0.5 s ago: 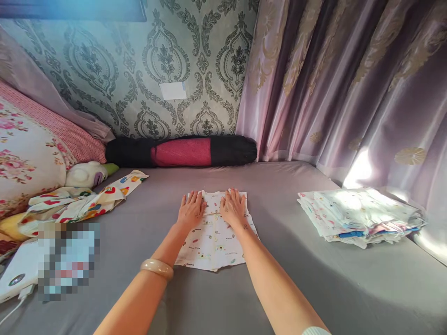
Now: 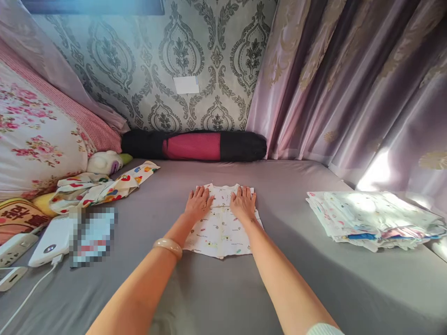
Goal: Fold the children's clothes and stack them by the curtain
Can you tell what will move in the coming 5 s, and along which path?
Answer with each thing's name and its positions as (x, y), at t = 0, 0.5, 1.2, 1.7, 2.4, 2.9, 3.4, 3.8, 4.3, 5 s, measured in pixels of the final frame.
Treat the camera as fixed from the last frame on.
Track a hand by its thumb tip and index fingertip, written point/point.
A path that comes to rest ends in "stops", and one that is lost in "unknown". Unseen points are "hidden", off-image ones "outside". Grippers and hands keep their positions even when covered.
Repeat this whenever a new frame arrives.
white patterned baby shirt: (222, 221) (222, 221) (222, 221) (222, 221) (224, 222) (225, 211) (225, 202) (225, 198) stops
left hand: (212, 197)/(208, 189) (215, 229)/(216, 212) (205, 230)/(206, 217) (187, 226)/(183, 221) (193, 233)/(195, 234) (196, 220)/(198, 212) (196, 200)/(198, 199) (198, 192)/(198, 190) (195, 188)/(191, 187) (220, 200)/(219, 191)
right hand: (234, 193)/(240, 187) (231, 223)/(229, 208) (230, 239)/(227, 221) (269, 217)/(265, 220) (260, 238)/(255, 236) (263, 221)/(256, 216) (257, 200)/(251, 199) (254, 194)/(252, 194) (260, 195)/(259, 191) (224, 201)/(223, 190)

